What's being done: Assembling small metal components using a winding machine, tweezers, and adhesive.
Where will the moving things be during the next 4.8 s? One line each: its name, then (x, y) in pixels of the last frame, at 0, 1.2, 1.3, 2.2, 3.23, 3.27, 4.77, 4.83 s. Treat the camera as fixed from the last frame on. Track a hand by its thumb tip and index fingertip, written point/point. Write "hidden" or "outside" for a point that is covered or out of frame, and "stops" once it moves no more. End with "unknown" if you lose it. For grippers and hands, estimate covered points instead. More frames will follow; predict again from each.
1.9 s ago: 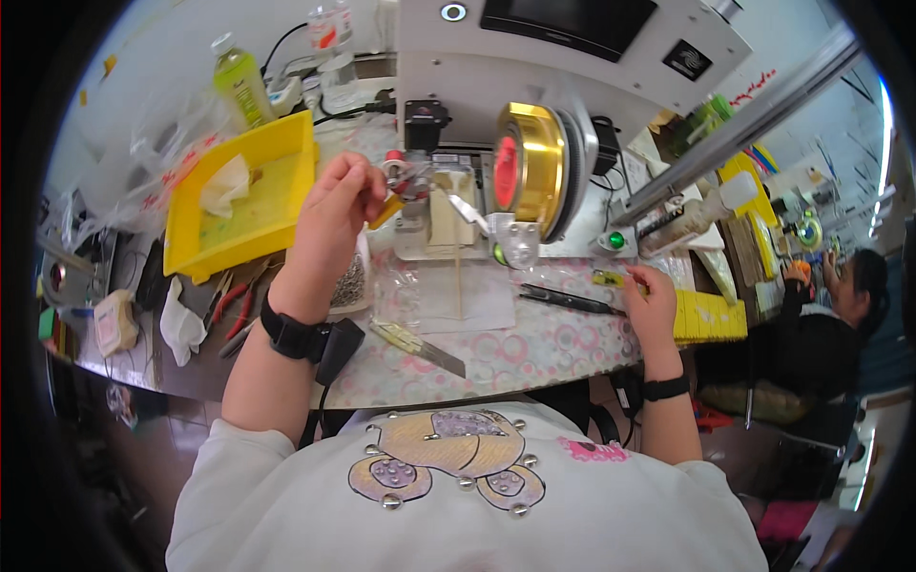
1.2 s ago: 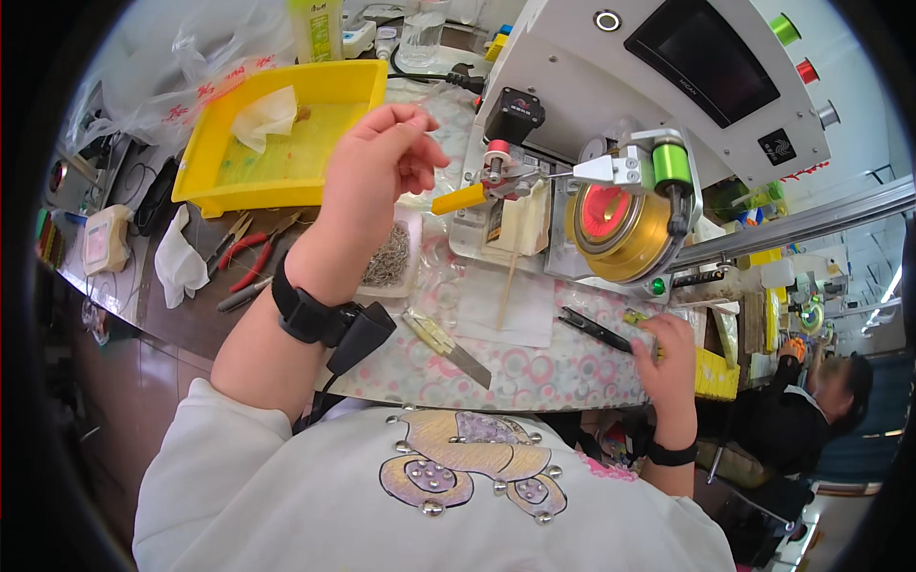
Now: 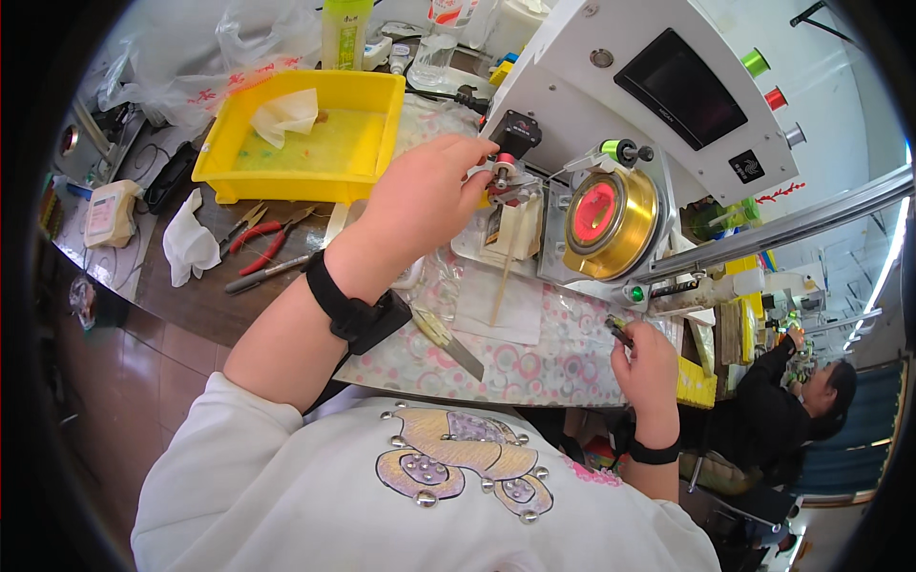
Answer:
black tweezer-style snips: (621, 335) (742, 344) (738, 341) (758, 327) (694, 157) (687, 158) (599, 161) (595, 160)
left hand: (484, 170)/(489, 154) (450, 163)/(468, 140) (455, 164)/(473, 139) (492, 163)/(495, 174) (520, 257)/(539, 248) (521, 256)/(538, 246) (516, 247)/(537, 235) (516, 246)/(537, 234)
right hand: (620, 344)/(629, 335) (762, 349)/(770, 341) (762, 348)/(767, 341) (768, 339)/(770, 310) (730, 193)/(722, 135) (725, 194)/(718, 138) (633, 145)/(637, 119) (625, 158)/(631, 129)

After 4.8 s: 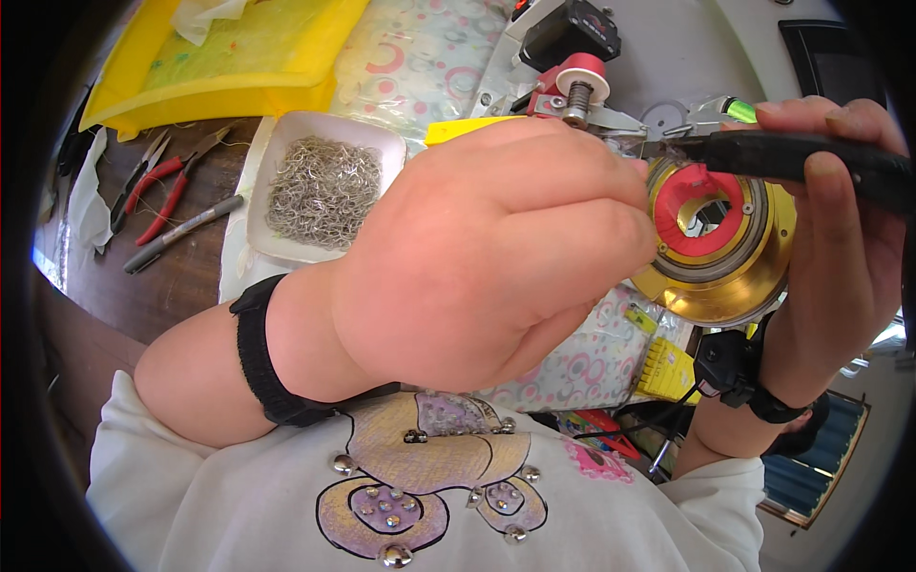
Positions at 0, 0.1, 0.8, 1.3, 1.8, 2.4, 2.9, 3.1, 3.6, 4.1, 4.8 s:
black tweezer-style snips: (773, 154) (771, 153) (775, 146) (774, 144) (769, 144) (784, 164) (589, 347) (582, 329) (589, 348) stops
left hand: (572, 249)/(621, 243) (570, 247)/(621, 240) (590, 245)/(627, 238) (587, 240)/(624, 233) (591, 240)/(626, 228) (587, 250)/(619, 249) (595, 284)/(627, 279) outside outside (495, 124)/(502, 102) (490, 135)/(474, 106)
right hand: (842, 174)/(834, 120) (827, 187)/(822, 129) (812, 142)/(812, 81) (816, 136)/(814, 77) (806, 135)/(808, 82) (829, 149)/(827, 108) (611, 372)/(620, 364) (611, 348)/(612, 341) (598, 356)/(606, 329) (635, 160)/(610, 157) (627, 128)/(618, 127)

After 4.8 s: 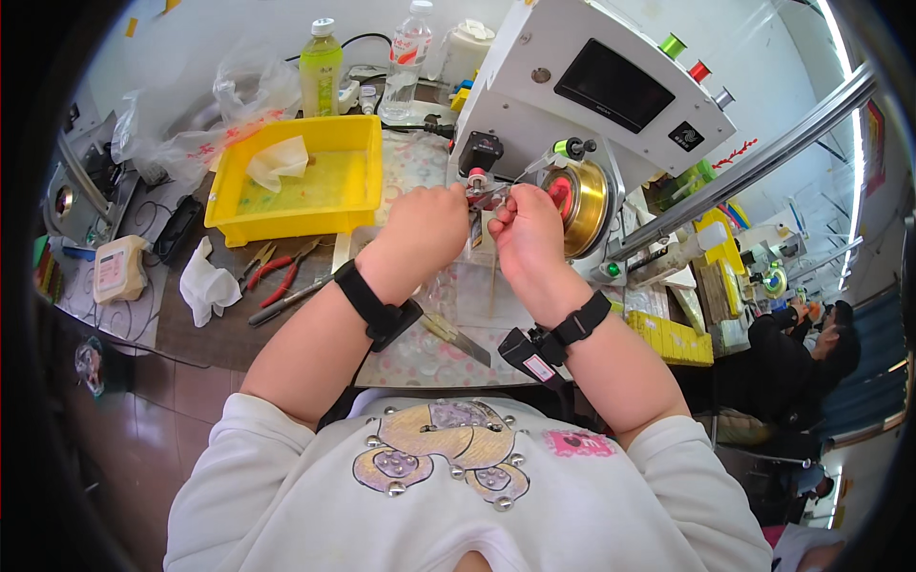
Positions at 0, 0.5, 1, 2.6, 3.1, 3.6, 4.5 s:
translucent glue bottle with teal tip: hidden hidden hidden (640, 215) (647, 207) (654, 208) (621, 206)
small metal hook with thread: (499, 193) (509, 191) (521, 208) (517, 211) hidden hidden (518, 210)
left hand: (457, 218)/(445, 207) (502, 185)/(502, 183) (508, 208)/(514, 201) (496, 210)/(502, 204) unknown
right hand: (515, 187)/(511, 188) (514, 188)/(517, 193) (529, 210)/(528, 219) (692, 231)/(677, 188) (691, 213)/(677, 180) (701, 213)/(683, 180) (651, 217)/(633, 159)

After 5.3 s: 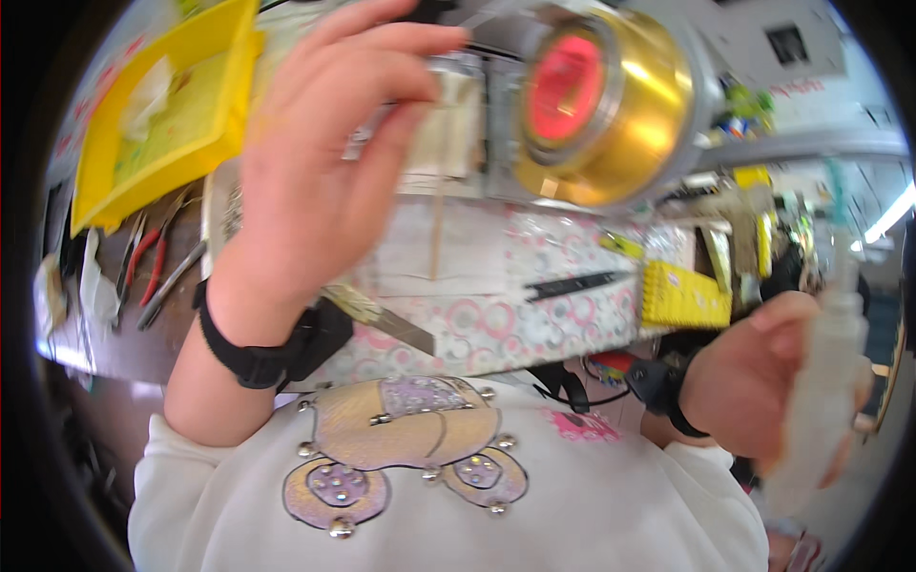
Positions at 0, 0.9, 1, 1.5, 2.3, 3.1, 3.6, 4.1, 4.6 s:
yellow-green lighter: (621, 245) (621, 245) (621, 245) (610, 237) (651, 344) (644, 347) (618, 242) stops
translucent glue bottle with teal tip: (823, 379) (571, 331) (571, 329) (588, 336) (588, 336) (588, 336) (588, 336) (634, 319) (853, 260)
left hand: (408, 103)/(420, 100) (391, 82)/(394, 85) (389, 83)/(391, 86) (391, 84)/(394, 85) (386, 77)/(401, 74) (395, 79)/(407, 77) (405, 80)/(416, 82) (412, 102)/(418, 96) (410, 106)/(417, 100)
right hand: (763, 531)/(835, 436) (524, 363)/(521, 325) (528, 362)/(523, 324) (615, 251)/(622, 227) (633, 355)/(652, 340) (627, 361)/(646, 344) (634, 302)/(667, 239) (612, 320)/(620, 296) (863, 276)/(864, 219)

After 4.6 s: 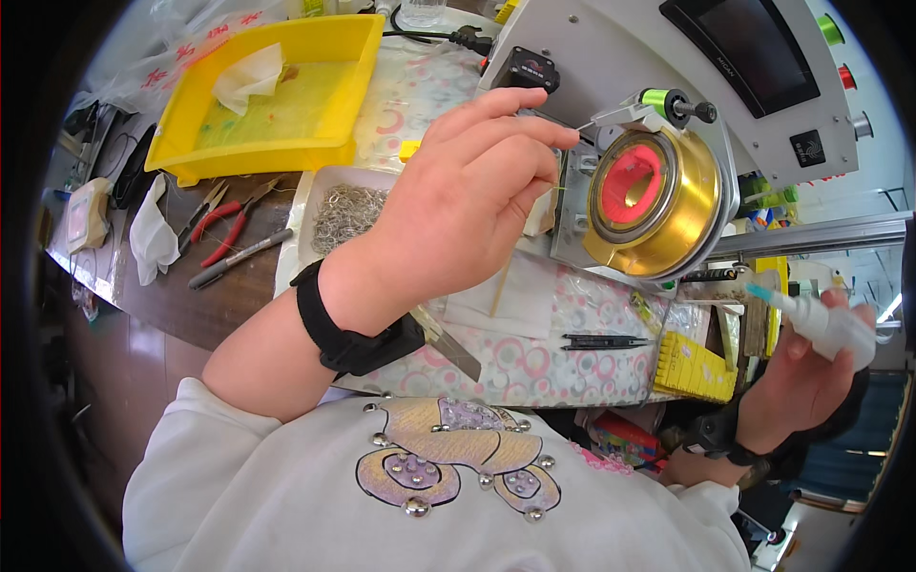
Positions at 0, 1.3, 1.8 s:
translucent glue bottle with teal tip: (827, 326) (692, 180) (623, 228)
left hand: (526, 175)/(536, 174) (541, 164)/(550, 158) (539, 176)/(547, 172)
right hand: (840, 341)/(848, 297) (736, 261)/(736, 179) (660, 296)/(666, 207)

